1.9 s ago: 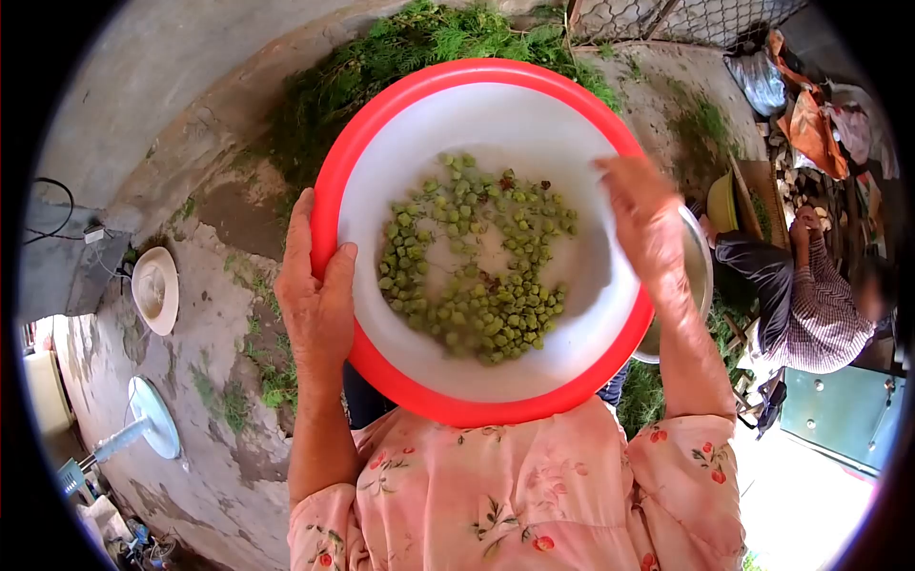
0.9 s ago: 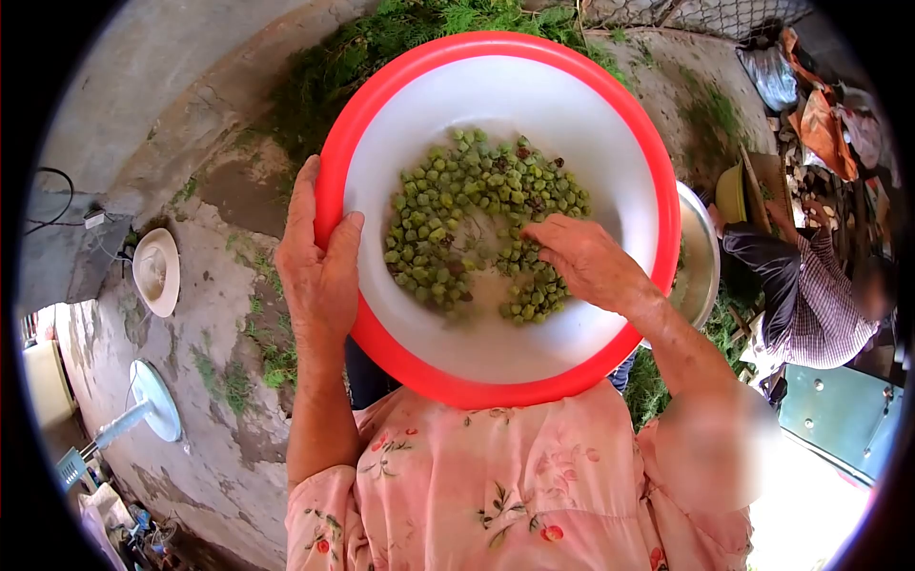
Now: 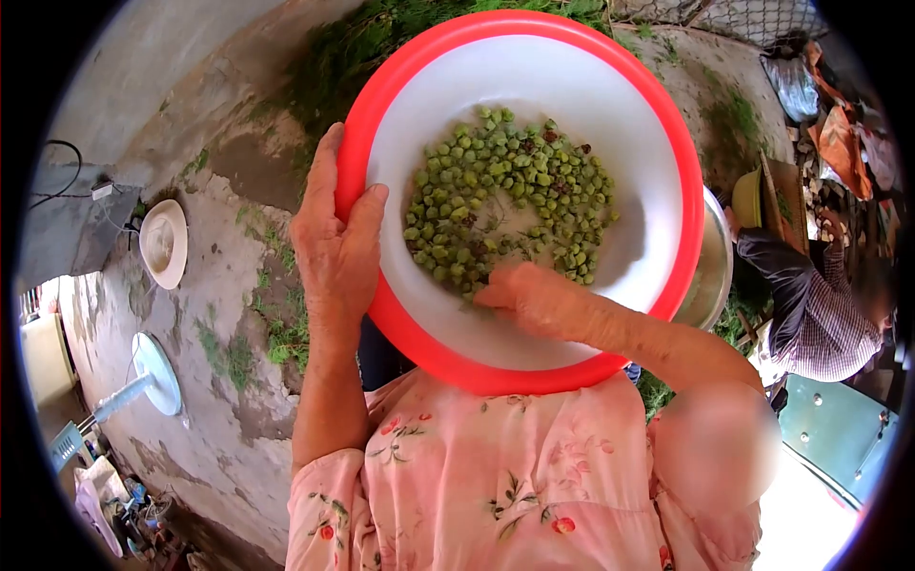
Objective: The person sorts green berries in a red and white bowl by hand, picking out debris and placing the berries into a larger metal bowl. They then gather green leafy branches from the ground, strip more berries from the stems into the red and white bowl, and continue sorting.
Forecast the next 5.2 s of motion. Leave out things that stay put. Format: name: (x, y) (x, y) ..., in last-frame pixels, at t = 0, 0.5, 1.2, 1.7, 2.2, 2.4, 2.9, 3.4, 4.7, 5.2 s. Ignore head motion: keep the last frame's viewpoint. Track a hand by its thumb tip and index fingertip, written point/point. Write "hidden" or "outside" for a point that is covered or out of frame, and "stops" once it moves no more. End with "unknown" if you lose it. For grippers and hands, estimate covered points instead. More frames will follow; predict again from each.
red and white plastic bowl: (519, 203) (519, 202) (533, 201) (537, 200) (531, 197) (529, 196) (527, 197) (528, 196) hidden (533, 195)
pile of green berries: (508, 200) (509, 200) (524, 202) (527, 201) (520, 196) (516, 195) (513, 196) (514, 195) hidden (524, 196)
right hand: (504, 310)/(481, 300) (494, 300)/(473, 291) (694, 236)/(693, 230) (600, 256)/(594, 239) (548, 248)/(543, 228) (567, 229)/(559, 217) (581, 215)/(577, 194) (553, 246)/(551, 243) (549, 241)/(545, 238) (743, 225)/(746, 218)

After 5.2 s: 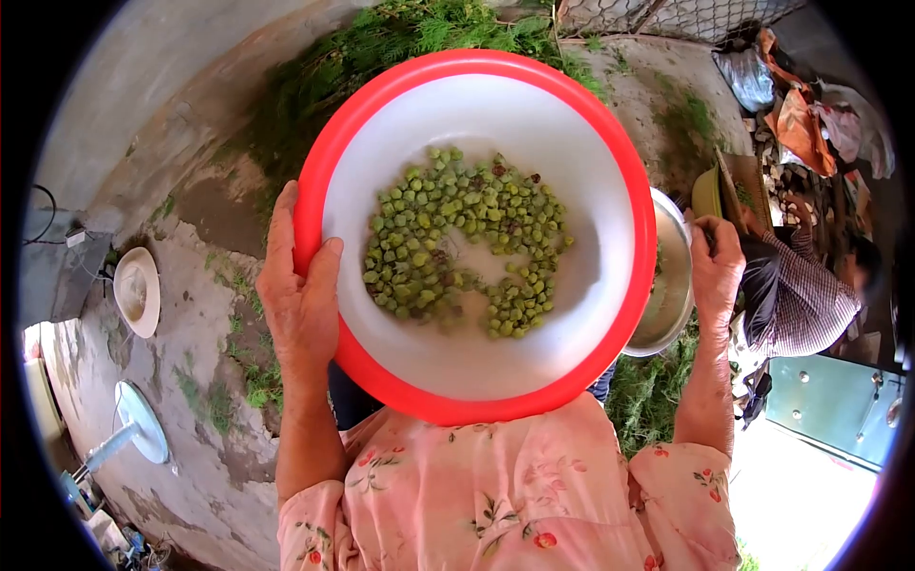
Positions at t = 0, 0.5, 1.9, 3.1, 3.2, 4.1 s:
red and white plastic bowl: (475, 237) (481, 237) (484, 218) stops
pile of green berries: (466, 238) (464, 243) (481, 193) (478, 211) (480, 214) (486, 215)
left hand: (328, 242)/(293, 185) (328, 243)/(292, 186) (317, 257)/(298, 200) (323, 267)/(306, 212) (327, 269)/(307, 213) (329, 277)/(300, 221)
right hand: (696, 232)/(699, 224) (499, 250)/(481, 212) (633, 241)/(645, 194) (617, 233)/(629, 190) (618, 237)/(634, 195) (622, 229)/(639, 191)

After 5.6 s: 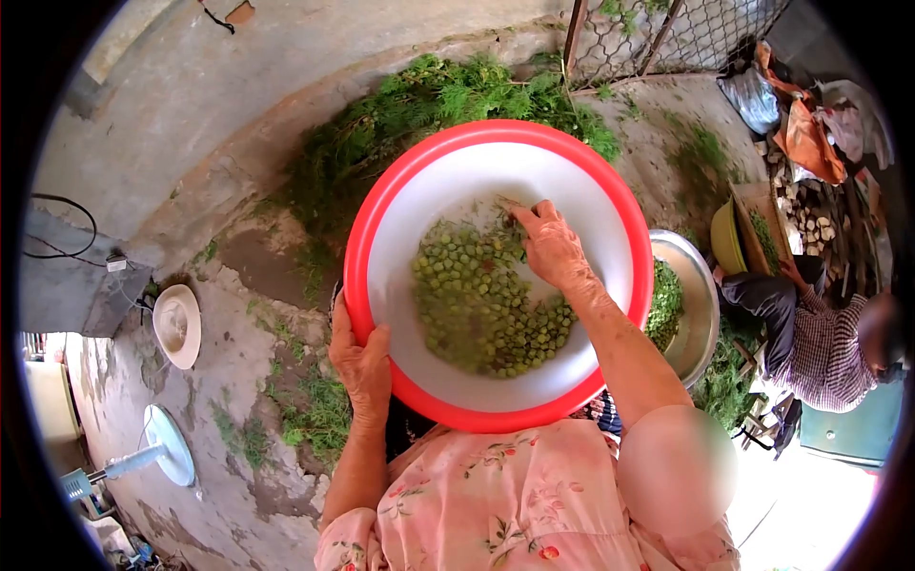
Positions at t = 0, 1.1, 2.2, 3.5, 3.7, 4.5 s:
pile of green berries: (483, 297) (481, 316) (505, 324) (486, 340) (492, 340) (505, 333)
right hand: (533, 240)/(515, 208) (489, 256)/(478, 229) (440, 337)/(429, 320) (467, 311)/(462, 301) (438, 297)/(432, 277) (462, 353)/(455, 347)

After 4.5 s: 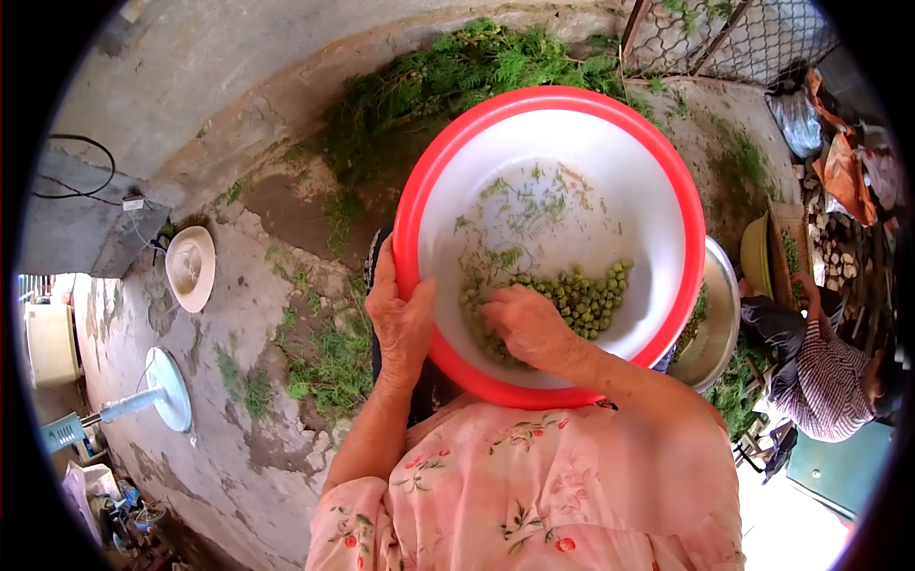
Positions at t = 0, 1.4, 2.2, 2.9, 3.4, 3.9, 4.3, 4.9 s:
pile of green berries: (546, 308) (533, 320) (535, 319) (548, 323) (551, 317) (552, 314) (547, 317) (532, 326)
left hand: (423, 280)/(398, 232) (424, 279)/(398, 234) (425, 275)/(403, 230) (427, 279)/(418, 231) stops
right hand: (499, 323)/(493, 316) (513, 229)/(500, 216) (475, 227)/(460, 212) (533, 205)/(524, 187) (591, 203)/(591, 197) (580, 226)/(582, 235) (586, 183)/(594, 165) (505, 201)/(526, 160)

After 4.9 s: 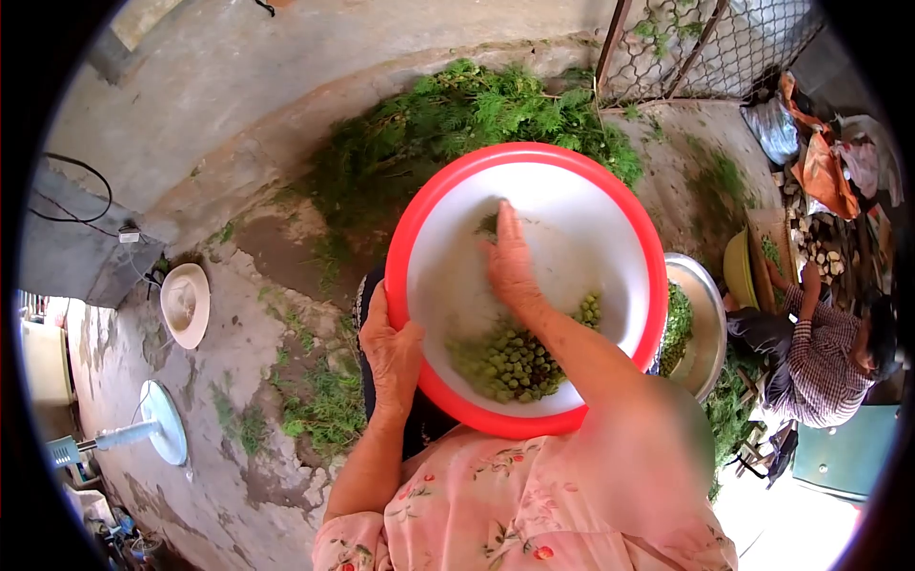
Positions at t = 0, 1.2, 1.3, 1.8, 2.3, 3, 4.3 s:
pile of green berries: (513, 360) (502, 360) (501, 362) (482, 375) (496, 363) (502, 360) (492, 364)
right hand: (486, 242)/(504, 202) (489, 237)/(485, 230) (489, 236)/(484, 234) (340, 256)/(329, 248) (474, 219)/(485, 188) (509, 255)/(508, 224) (480, 235)/(484, 231)

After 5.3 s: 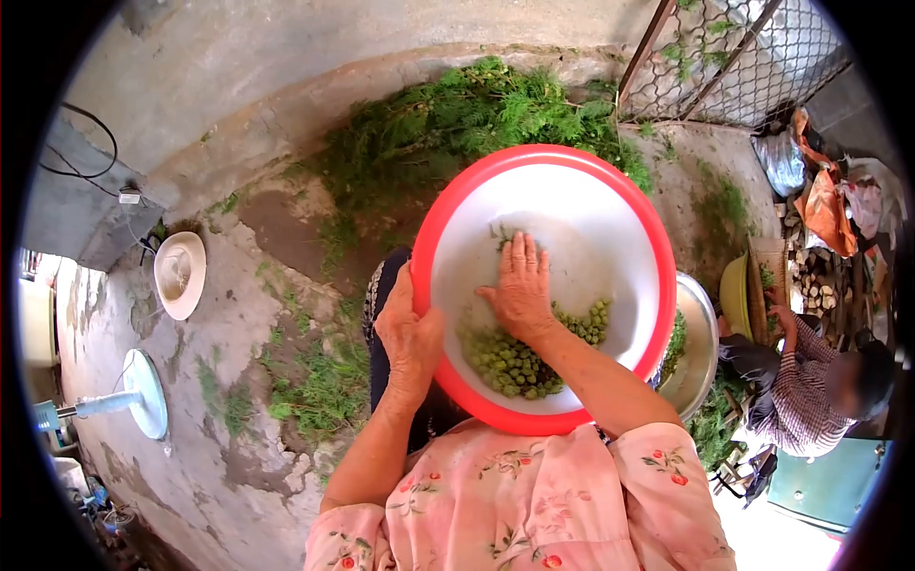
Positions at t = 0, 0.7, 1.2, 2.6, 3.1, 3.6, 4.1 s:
right hand: (484, 285)/(513, 240) (490, 249)/(495, 231) (497, 227)/(502, 225) (500, 253)/(510, 230) (497, 244)/(500, 234) (466, 212)/(463, 202) (519, 225)/(518, 213)

